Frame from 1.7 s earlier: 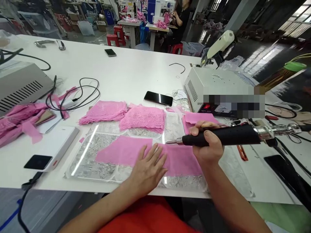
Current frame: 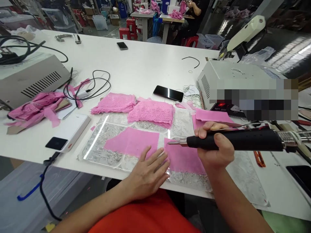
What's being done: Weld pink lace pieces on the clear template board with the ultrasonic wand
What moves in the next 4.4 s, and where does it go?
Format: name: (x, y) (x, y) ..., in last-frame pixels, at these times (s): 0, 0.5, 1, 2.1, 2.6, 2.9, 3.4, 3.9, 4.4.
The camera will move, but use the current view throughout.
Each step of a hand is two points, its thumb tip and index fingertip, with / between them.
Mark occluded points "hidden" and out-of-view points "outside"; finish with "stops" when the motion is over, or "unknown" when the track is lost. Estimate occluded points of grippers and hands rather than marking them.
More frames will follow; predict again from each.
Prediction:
black ultrasonic welding wand: (238, 140) (231, 140) (234, 141) (236, 143) outside outside (302, 149) (299, 149) (297, 149)
left hand: (167, 172)/(171, 163) (166, 178)/(169, 167) (165, 180)/(170, 170) (167, 185)/(173, 173) (173, 169)/(181, 164) (194, 161)/(198, 155) (197, 163)/(200, 152) stops
right hand: (213, 133)/(212, 131) (207, 136)/(206, 133) (211, 139)/(208, 136) (208, 144)/(205, 140) (276, 137)/(272, 133) (272, 141)/(269, 137) (263, 139)/(262, 135) (264, 140)/(262, 134) (261, 139)/(260, 135)

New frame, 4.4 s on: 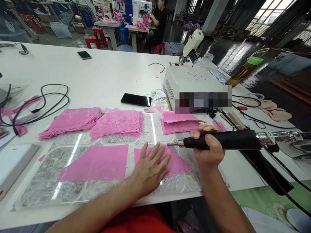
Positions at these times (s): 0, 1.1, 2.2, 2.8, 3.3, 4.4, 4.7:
black ultrasonic welding wand: (228, 140) (215, 152) (184, 157) (177, 153) (256, 161) (276, 170) (274, 169)
left hand: (169, 169)/(170, 155) (157, 173)/(156, 158) (145, 173)/(145, 158) (145, 172)/(144, 158) (161, 190)/(167, 174) (162, 194)/(168, 176) (161, 193)/(168, 175)
right hand: (206, 136)/(206, 132) (198, 141)/(197, 136) (186, 142)/(187, 138) (180, 140)/(182, 138) (226, 150)/(224, 145) (232, 157)/(230, 151) (229, 155)/(228, 151)

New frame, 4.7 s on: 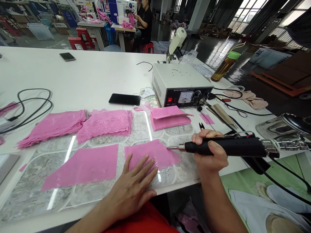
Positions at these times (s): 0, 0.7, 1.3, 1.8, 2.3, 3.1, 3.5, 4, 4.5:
black ultrasonic welding wand: (231, 147) (254, 156) (276, 169) (247, 181) (190, 165) stops
pink lace panel with mesh backing: (150, 154) (150, 154) (150, 154) (146, 151) (99, 162) (88, 174) (88, 174) (85, 177) (77, 159)
pink lace panel with mesh backing: (85, 166) (85, 166) (85, 166) (85, 166) (85, 166) (86, 177) (87, 176) (86, 178) (79, 161)
left hand: (153, 188)/(158, 170) (153, 187)/(158, 170) (161, 190)/(163, 182) (176, 158)/(179, 157) (68, 148)/(69, 155) (43, 185)/(47, 189) (43, 188)/(49, 191) (48, 197)/(49, 188) (29, 167)/(35, 172)
right hand: (209, 143)/(208, 139) (227, 152)/(225, 147) (246, 154)/(241, 147) (241, 166)/(231, 149) (154, 195)/(155, 188) (113, 183)/(107, 184) (111, 188)/(106, 185) (110, 185)/(105, 185) (85, 144)/(100, 144)

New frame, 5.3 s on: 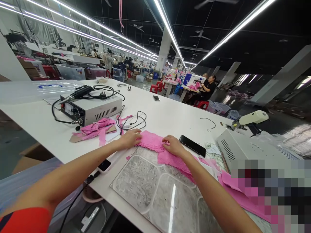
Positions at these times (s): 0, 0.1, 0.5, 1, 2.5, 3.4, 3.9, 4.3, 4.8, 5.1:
pink lace piece: hidden hidden hidden (176, 155) (174, 198) stops
pink lace piece: hidden hidden hidden hidden (179, 156) (181, 155) (210, 166) (225, 227) (222, 226) (222, 226)
left hand: (140, 141)/(141, 140) (142, 141)/(143, 141) (141, 140)/(141, 142) (159, 160)/(159, 156) (163, 160)/(161, 161) (170, 155)/(167, 155) (198, 167)/(198, 165) (198, 223)/(206, 229) (236, 178)/(236, 178) (240, 190)/(237, 184)
right hand: (164, 145)/(162, 143) (163, 145)/(161, 144) (163, 145)/(162, 146) (184, 167)/(183, 162) (180, 168)/(177, 165) (176, 153)/(173, 150) (236, 173)/(233, 175) outside (248, 196)/(239, 185) (247, 201)/(238, 195)

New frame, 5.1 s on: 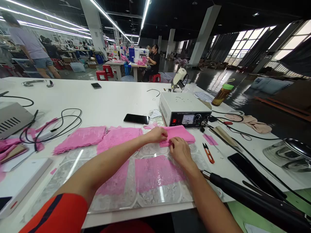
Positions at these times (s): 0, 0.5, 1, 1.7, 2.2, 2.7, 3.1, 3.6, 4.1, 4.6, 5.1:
sheer pink mesh piece: (178, 133) (178, 134) (177, 133) (177, 134) (176, 133) (176, 133) (175, 133) (169, 137) (157, 169) (161, 169) (153, 163)
sheer pink mesh piece: hidden hidden hidden hidden hidden hidden hidden (169, 138) (158, 170) (161, 171) (153, 165)
right hand: (172, 144)/(169, 143) (174, 143)/(170, 139) (174, 143)/(169, 137) (174, 143)/(169, 139) (174, 144)/(169, 140) (173, 143)/(169, 136) (173, 141)/(168, 134) (171, 144)/(168, 142) (175, 176)/(168, 175) (183, 177)/(178, 173) (187, 177)/(182, 175)

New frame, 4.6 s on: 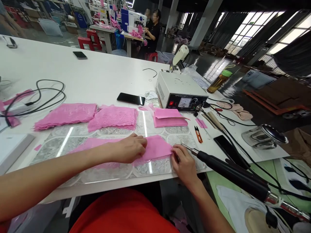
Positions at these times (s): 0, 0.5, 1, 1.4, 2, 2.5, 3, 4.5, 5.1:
sheer pink mesh piece: (155, 147) (147, 142) (147, 145) (147, 144) (146, 144) (147, 143) (147, 143) (113, 146) (99, 154)
sheer pink mesh piece: (155, 148) (147, 143) (148, 145) (148, 145) (148, 145) (148, 144) (148, 144) (145, 153) (145, 153)
left hand: (139, 153)/(136, 160) (171, 155)/(171, 151) (170, 149)/(169, 155) (171, 151)/(172, 154) (171, 149)/(174, 154) (171, 149)/(173, 154) (172, 148)/(171, 154) (106, 129)/(100, 135) (69, 154)/(74, 157)
right hand: (174, 153)/(170, 150) (178, 153)/(174, 151) (179, 152)/(175, 149) (179, 152)/(176, 149) (179, 152)/(176, 149) (179, 151)/(177, 148) (180, 153)/(179, 148) (158, 161)/(156, 155) (125, 161)/(123, 163)

